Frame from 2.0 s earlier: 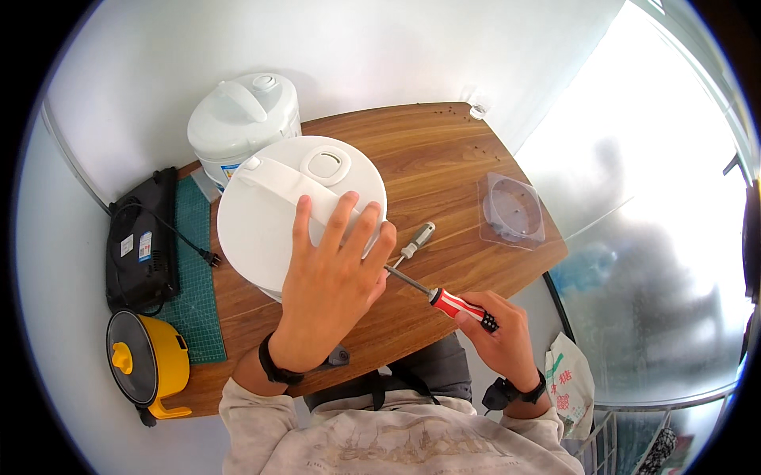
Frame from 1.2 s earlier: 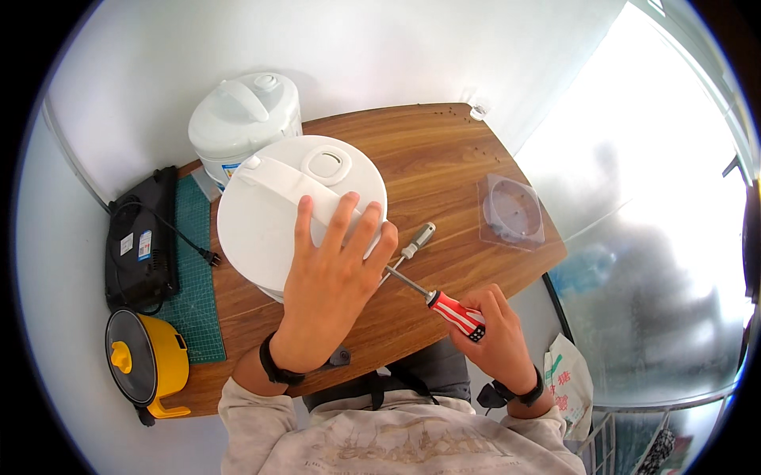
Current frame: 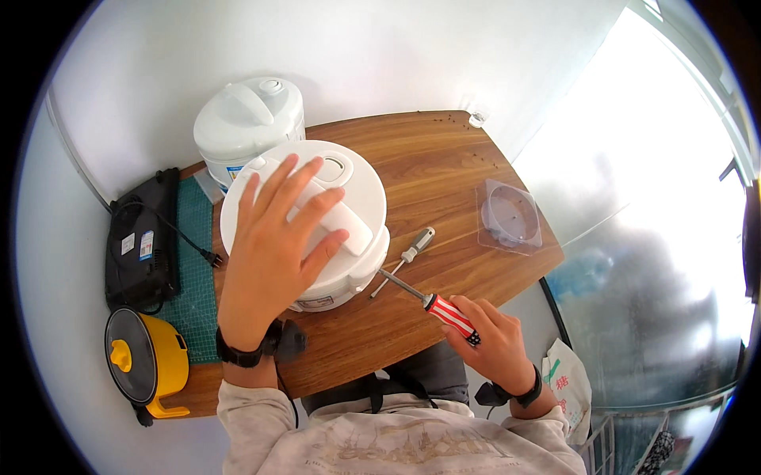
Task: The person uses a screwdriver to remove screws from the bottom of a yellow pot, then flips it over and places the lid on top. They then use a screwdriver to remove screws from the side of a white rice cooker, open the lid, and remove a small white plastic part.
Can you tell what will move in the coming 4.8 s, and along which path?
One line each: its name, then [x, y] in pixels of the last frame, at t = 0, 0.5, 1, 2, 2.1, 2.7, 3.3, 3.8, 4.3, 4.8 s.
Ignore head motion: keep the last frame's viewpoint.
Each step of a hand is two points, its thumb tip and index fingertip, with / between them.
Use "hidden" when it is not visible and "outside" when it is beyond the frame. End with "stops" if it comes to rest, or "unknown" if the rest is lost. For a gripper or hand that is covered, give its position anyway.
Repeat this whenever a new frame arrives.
white rice cooker with flat lid: [304, 223] [304, 220] [303, 219] [309, 222] [310, 222] [320, 227] [344, 218] [390, 154] [399, 126] [400, 121]
stars-and-stripes screwdriver: [440, 308] [439, 306] [442, 303] [431, 300] [433, 299] [459, 264] [465, 265] stops
left hand: [335, 237]/[334, 196] [346, 245]/[334, 198] [347, 249]/[337, 201] [342, 243]/[332, 196] [343, 241]/[333, 194] [300, 230]/[310, 189] [340, 205]/[333, 166] [393, 128]/[388, 104] [414, 94]/[408, 79] [400, 63]/[396, 54]
right hand: [447, 328]/[454, 299] [444, 325]/[453, 295] [446, 322]/[451, 297] [439, 314]/[434, 296] [438, 315]/[433, 296] [458, 277]/[463, 262] [461, 275]/[468, 262] stops

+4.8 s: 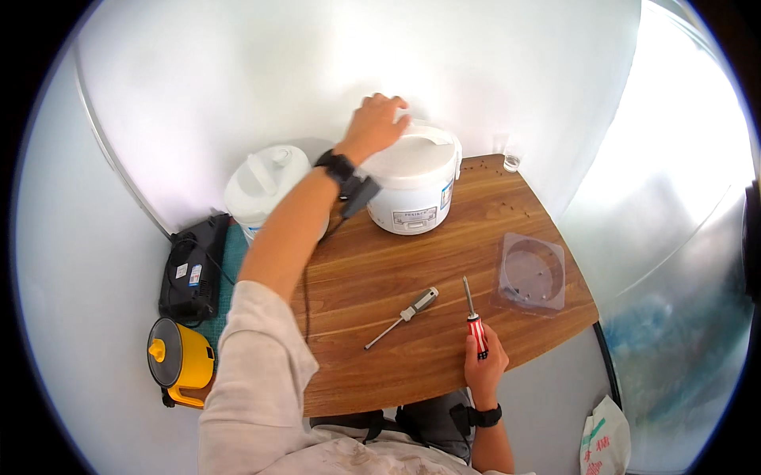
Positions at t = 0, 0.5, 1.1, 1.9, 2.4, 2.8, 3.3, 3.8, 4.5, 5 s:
white rice cooker with domed lid and floral print: [268, 189] [282, 206] [282, 216] [284, 282] [277, 283] [281, 282] [283, 282] [298, 281] stops
stars-and-stripes screwdriver: [476, 327] [476, 327] [477, 326] [477, 324] [459, 321] [458, 319] [467, 321] stops
gray-handled screwdriver: [407, 315] [407, 315] [407, 315] [407, 315] [407, 315] [407, 315] [404, 312] [373, 343] [355, 346] [362, 353]
left hand: [405, 118]/[402, 109] [277, 167]/[277, 155] [283, 186]/[282, 159] [300, 276]/[289, 225] [304, 285]/[291, 241] [303, 283]/[290, 241] [297, 290]/[289, 245] [297, 291]/[288, 248] unknown
right hand: [470, 337]/[480, 325] [470, 336]/[480, 325] [472, 333]/[481, 323] [472, 332]/[483, 320] [460, 336]/[465, 317] [458, 330]/[461, 303] [402, 322]/[394, 314] [363, 324]/[355, 317] [346, 322]/[337, 321] [346, 321]/[331, 326]

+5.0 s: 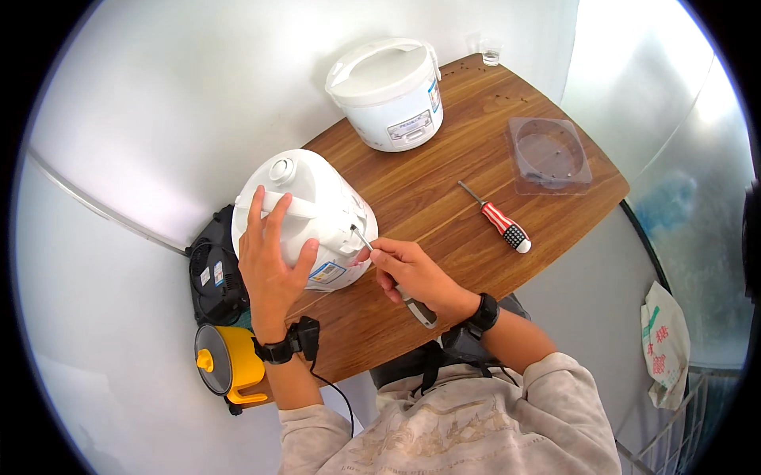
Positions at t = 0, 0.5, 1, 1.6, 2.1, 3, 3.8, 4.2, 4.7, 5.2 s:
gray-handled screwdriver: [398, 281] [404, 276] [422, 210] [427, 212] [407, 316] [410, 288] [397, 298] [395, 297] [397, 292] [418, 246]
left hand: [310, 240]/[287, 197] [311, 242]/[290, 199] [305, 243]/[289, 203] [302, 237]/[288, 201] [276, 205]/[270, 185] [271, 205]/[265, 185] [271, 203]/[266, 185] [271, 203]/[266, 185] [273, 207]/[268, 190] [273, 208]/[270, 190]
right hand: [372, 253]/[359, 264] [375, 253]/[369, 258] [395, 228]/[388, 221] [398, 226]/[387, 217] [389, 270]/[377, 282] [396, 286]/[391, 277] [403, 281]/[380, 299] [402, 279]/[379, 297] [393, 286]/[379, 295] [424, 259]/[414, 240]

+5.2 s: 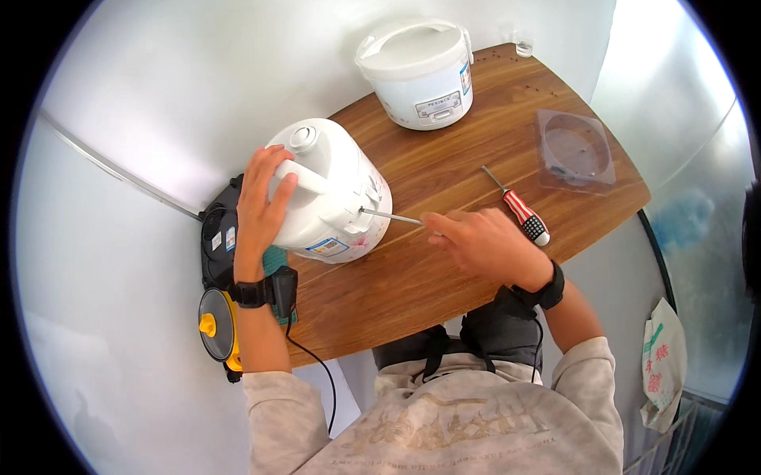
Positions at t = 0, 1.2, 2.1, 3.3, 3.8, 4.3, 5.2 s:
gray-handled screwdriver: [435, 226] [400, 286] [389, 290] [424, 261] [396, 287] [394, 288] hidden
left hand: [290, 174]/[288, 157] [276, 135]/[287, 131] [276, 143]/[280, 141] [284, 149]/[290, 144] stops
right hand: [440, 240]/[432, 220] [400, 271]/[386, 287] [394, 270]/[377, 289] [412, 271]/[412, 257] [403, 269]/[383, 289] [402, 269]/[381, 289] unknown

